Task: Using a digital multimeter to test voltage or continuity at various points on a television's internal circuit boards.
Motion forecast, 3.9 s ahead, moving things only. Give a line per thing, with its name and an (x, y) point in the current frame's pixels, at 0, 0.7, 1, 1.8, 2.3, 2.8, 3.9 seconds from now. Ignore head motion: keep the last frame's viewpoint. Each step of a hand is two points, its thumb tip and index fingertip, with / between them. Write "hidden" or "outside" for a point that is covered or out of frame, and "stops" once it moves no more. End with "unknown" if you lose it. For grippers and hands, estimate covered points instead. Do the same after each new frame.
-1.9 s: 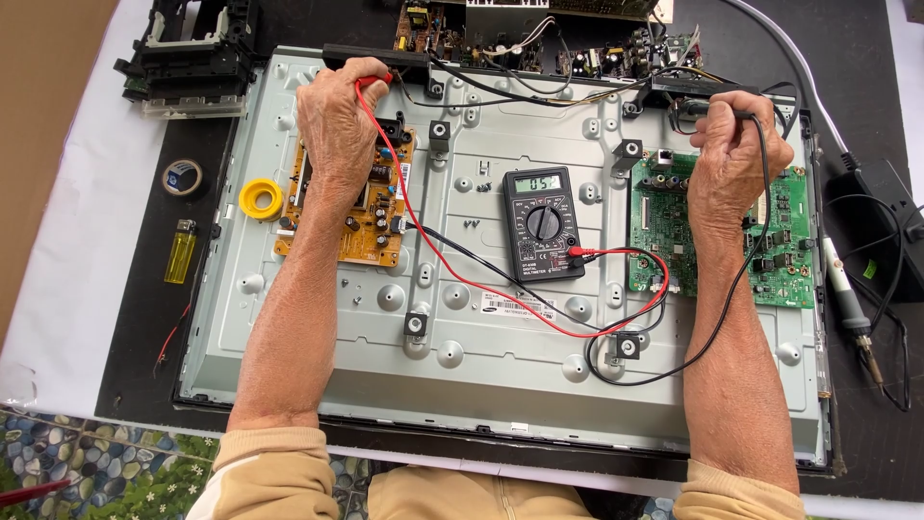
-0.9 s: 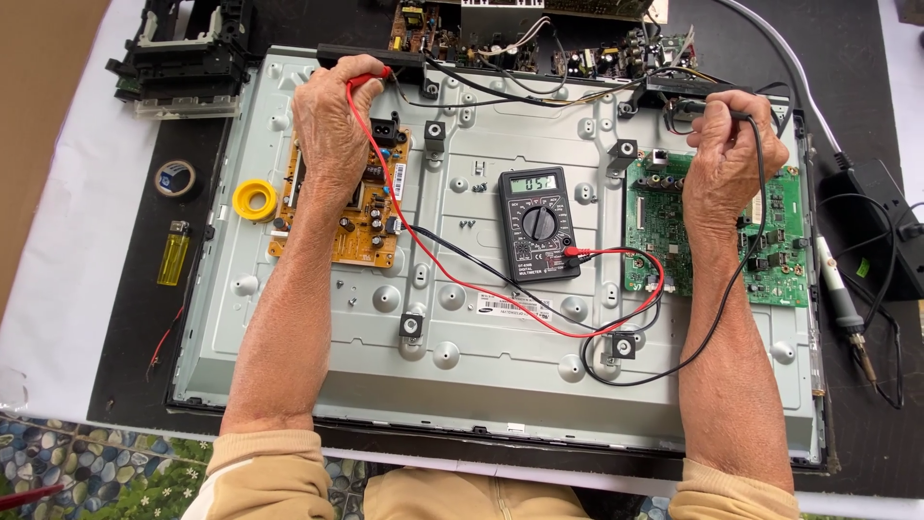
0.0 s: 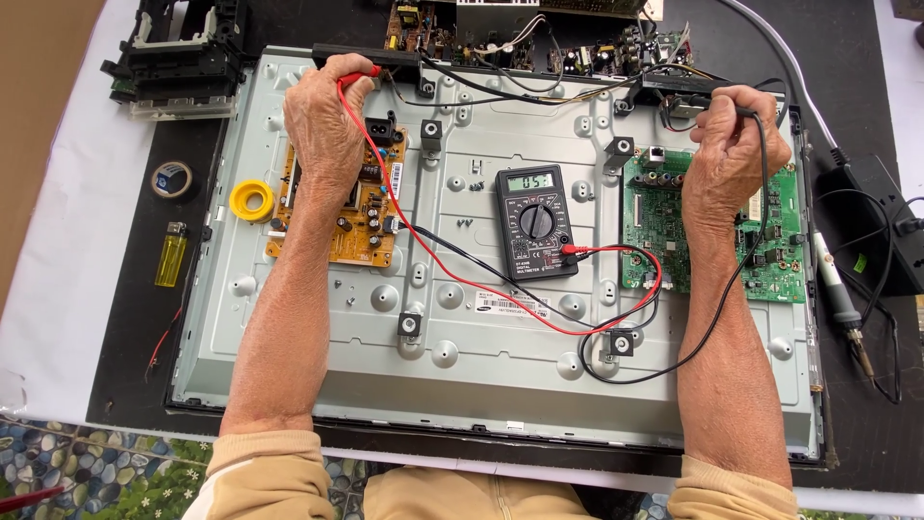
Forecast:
right hand: (728, 97)/(711, 100) (721, 99)/(702, 105) (723, 98)/(705, 105) (713, 100)/(685, 120) (716, 102)/(701, 109) (720, 100)/(697, 123) (721, 102)/(698, 114)

